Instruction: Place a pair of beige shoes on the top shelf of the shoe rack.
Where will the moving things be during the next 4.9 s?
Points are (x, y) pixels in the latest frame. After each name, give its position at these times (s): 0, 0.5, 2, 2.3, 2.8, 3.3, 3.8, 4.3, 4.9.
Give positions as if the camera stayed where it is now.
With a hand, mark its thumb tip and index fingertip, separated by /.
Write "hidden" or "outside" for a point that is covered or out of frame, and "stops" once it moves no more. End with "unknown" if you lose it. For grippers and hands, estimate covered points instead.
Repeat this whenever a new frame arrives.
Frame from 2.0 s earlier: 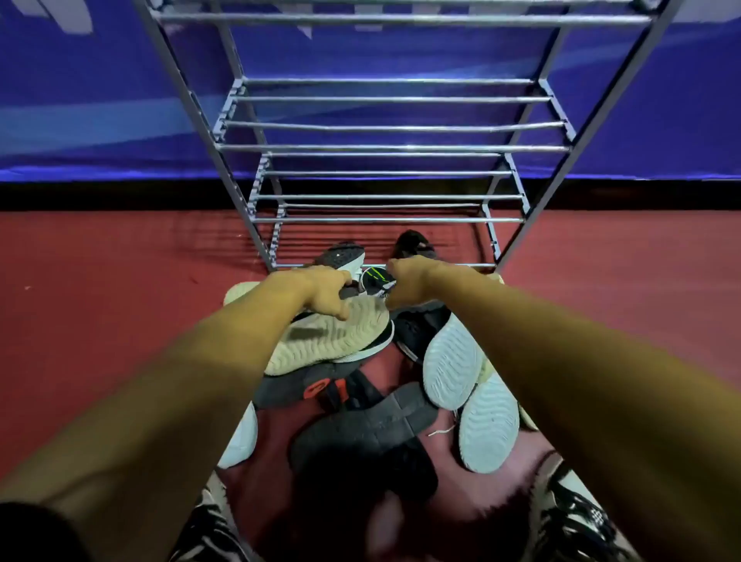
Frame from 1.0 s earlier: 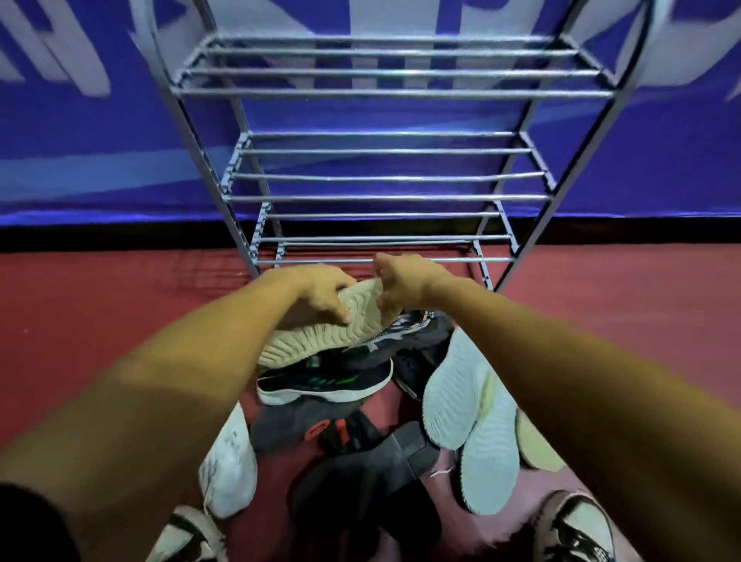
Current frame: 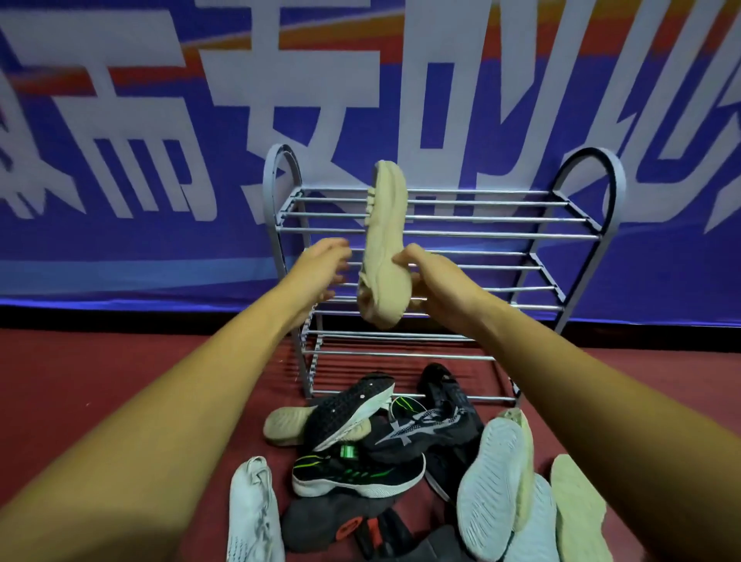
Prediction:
beige knit sneaker: (384, 246) (342, 215) (308, 204) stops
beige knit sneaker with yellow stripe: (303, 425) (303, 425) (303, 425) (303, 425) (295, 418) (289, 411) (333, 400) (375, 337) (388, 291)
white sneaker with black sole: (350, 411) (350, 411) (350, 411) (350, 411) (350, 403) (349, 404) (374, 407) (422, 414) (422, 414)
left hand: (352, 245)/(360, 245) (317, 231)/(323, 233) (336, 323)/(327, 309) (347, 378)/(342, 358) (314, 427)/(312, 410) (308, 441)/(311, 405) (329, 414)/(334, 384) (355, 361)/(358, 331) (391, 306)/(373, 292)
right hand: (394, 263)/(384, 270) (348, 232)/(350, 230) (352, 327)/(366, 320) (366, 386)/(379, 384) (338, 429)/(350, 416) (343, 426)/(350, 416) (369, 418)/(374, 403) (401, 355)/(413, 325) (400, 283)/(434, 253)

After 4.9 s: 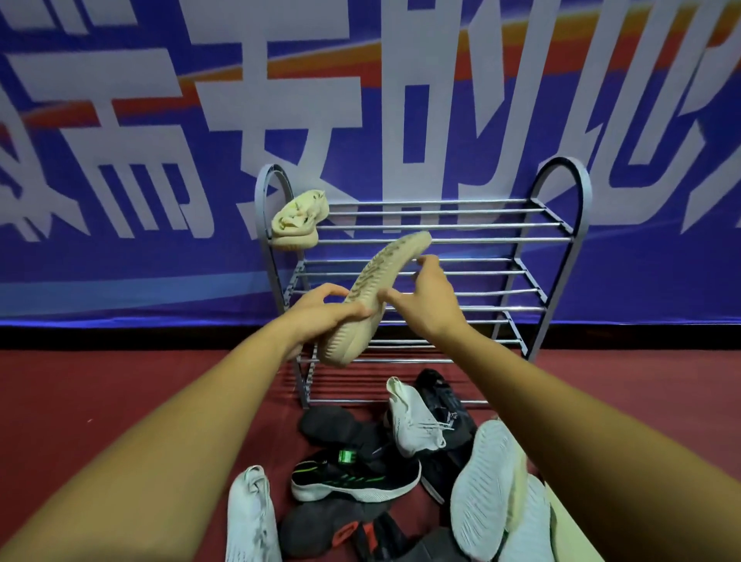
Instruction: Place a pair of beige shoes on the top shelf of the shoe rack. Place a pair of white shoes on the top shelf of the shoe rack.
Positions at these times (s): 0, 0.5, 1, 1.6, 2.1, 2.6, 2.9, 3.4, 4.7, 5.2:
beige knit sneaker with yellow stripe: (370, 297) (377, 262) (345, 230) (356, 213) (348, 229) (347, 217) stops
left hand: (373, 309)/(358, 298) (361, 296)/(356, 276) (339, 242)/(346, 240) (339, 228)/(341, 215) (345, 268)/(335, 241) (347, 234)/(326, 228) (340, 230)/(340, 224) (343, 279)/(331, 266) (409, 459)/(414, 431) (403, 435)/(410, 418)
right hand: (380, 288)/(414, 260) (365, 271)/(370, 262) (387, 243)/(371, 219) (389, 218)/(372, 214) (370, 242)/(380, 241) (362, 237)/(368, 236) (355, 245)/(353, 232) (394, 289)/(391, 273) (439, 455)/(432, 436) (428, 423)/(413, 411)

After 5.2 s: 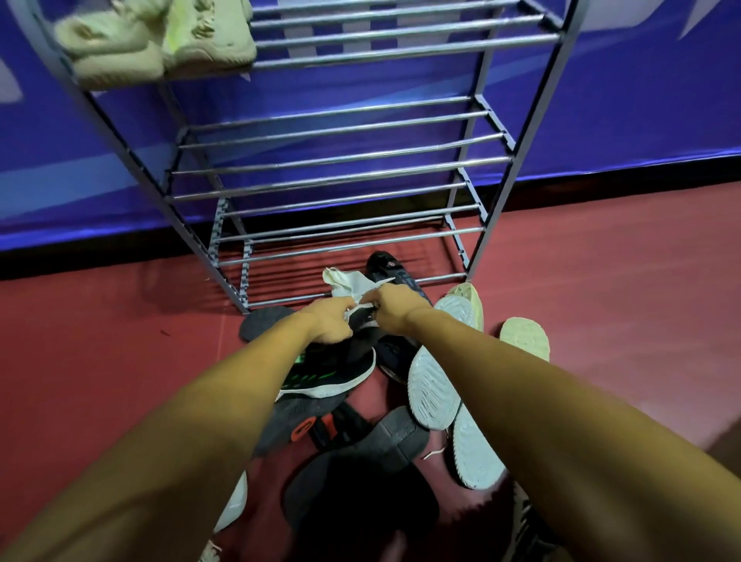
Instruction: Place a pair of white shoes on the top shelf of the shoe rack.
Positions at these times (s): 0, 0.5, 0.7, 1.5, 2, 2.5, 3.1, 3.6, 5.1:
white sneaker with black sole: (359, 297) (335, 251) (306, 213) (305, 148) (298, 75) (290, 31) (289, 9) (287, 6) hidden
white sneaker with black sole: (234, 496) (234, 496) (234, 496) (234, 496) (234, 496) (234, 496) (234, 496) (234, 496) (186, 459)
left hand: (349, 331)/(358, 311) (315, 266)/(318, 239) (292, 240)/(295, 198) (299, 101)/(298, 83) (247, 106)/(279, 123) (279, 58)/(281, 57) (301, 45)/(290, 28) (287, 46)/(264, 39) (192, 443)/(189, 427)
right hand: (377, 314)/(360, 303) (346, 232)/(335, 225) (318, 184)/(309, 172) (301, 159)/(306, 132) (321, 30)/(332, 73) (322, 66)/(295, 41) (300, 60)/(335, 44) (312, 76)/(334, 54) (212, 420)/(229, 419)

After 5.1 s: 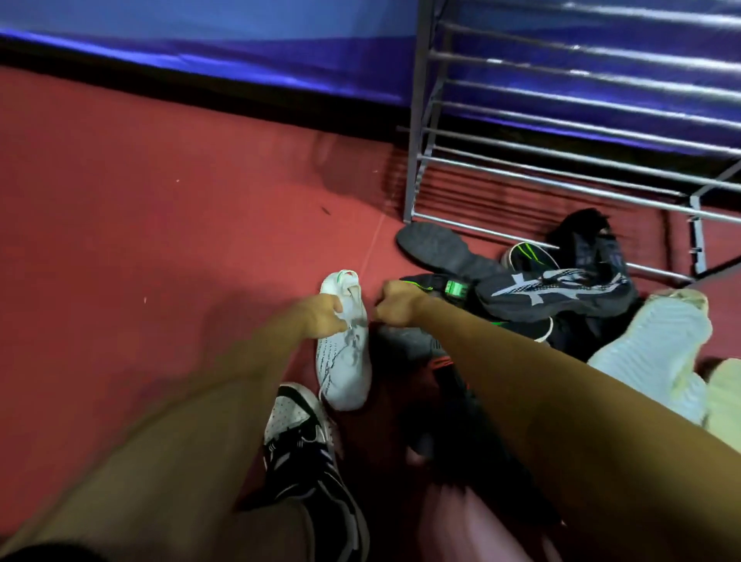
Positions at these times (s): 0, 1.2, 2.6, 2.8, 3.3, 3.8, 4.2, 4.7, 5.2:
white sneaker with black sole: (343, 340) (453, 240) outside outside outside outside outside stops
left hand: (345, 326)/(340, 310) (414, 222)/(446, 187) outside outside outside outside outside (719, 333)/(717, 305) (630, 379)/(647, 343)
right hand: (372, 315)/(383, 321) (481, 224)/(480, 205) outside outside outside outside outside outside (656, 396)/(697, 364)

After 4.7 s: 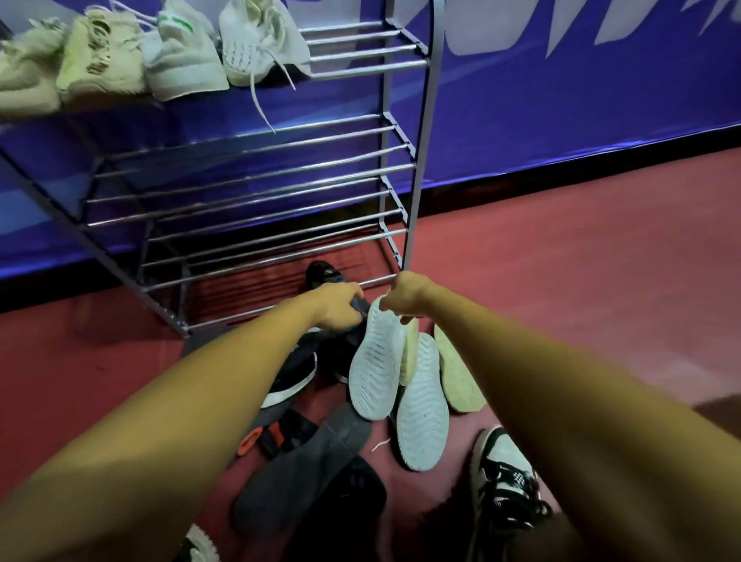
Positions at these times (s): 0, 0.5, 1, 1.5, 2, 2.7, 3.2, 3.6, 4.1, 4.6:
white sneaker with white ribbed sole: (377, 357) (380, 356) (378, 339) (365, 222) (342, 145) (329, 30) (336, 40) (335, 32) (333, 34) (333, 41)
left hand: (357, 316)/(361, 297) (367, 366)/(374, 334) (367, 345)/(371, 323) (335, 201)/(339, 216) (340, 192)/(333, 175) (332, 81)/(311, 78) (340, 43)/(321, 24) (341, 45)/(316, 29) (337, 67)/(317, 37) (346, 123)/(334, 69)
right hand: (383, 302)/(392, 305) (388, 367)/(409, 329) (390, 336)/(393, 338) (382, 203)/(386, 209) (362, 108)/(372, 114) (371, 91)/(363, 93) (370, 34)/(358, 74) (364, 45)/(353, 51) (363, 65)/(370, 64) (366, 118)/(357, 69)

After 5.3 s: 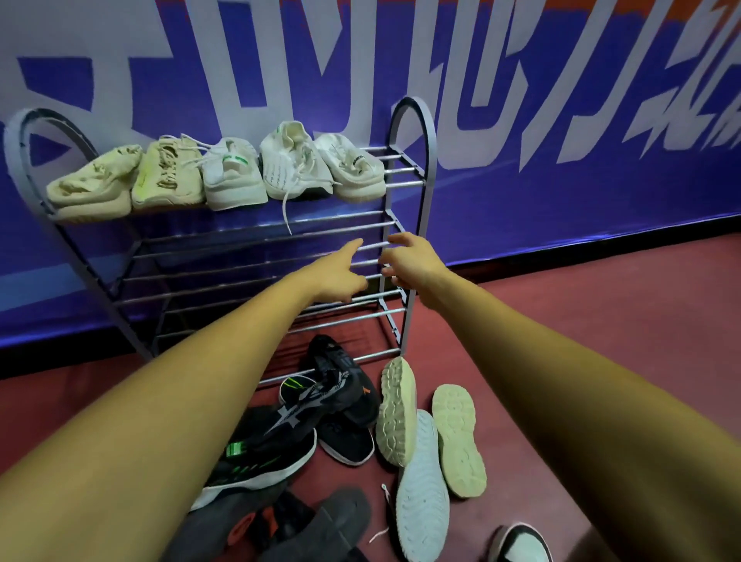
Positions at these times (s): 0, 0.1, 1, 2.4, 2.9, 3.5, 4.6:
white sneaker with white ribbed sole: (421, 487) (421, 487) (425, 472) (417, 399) (417, 242) (412, 206) (373, 147)
left hand: (363, 283)/(358, 237) (366, 310)/(363, 271) (397, 475)/(388, 481) (395, 398)/(386, 397) (345, 268)/(362, 268) (382, 265)/(392, 233) (332, 190)/(333, 187)
right hand: (385, 259)/(388, 243) (391, 291)/(390, 283) (438, 447)/(439, 448) (440, 375)/(433, 382) (428, 261)/(412, 256) (419, 221)/(418, 226) (406, 151)/(422, 163)

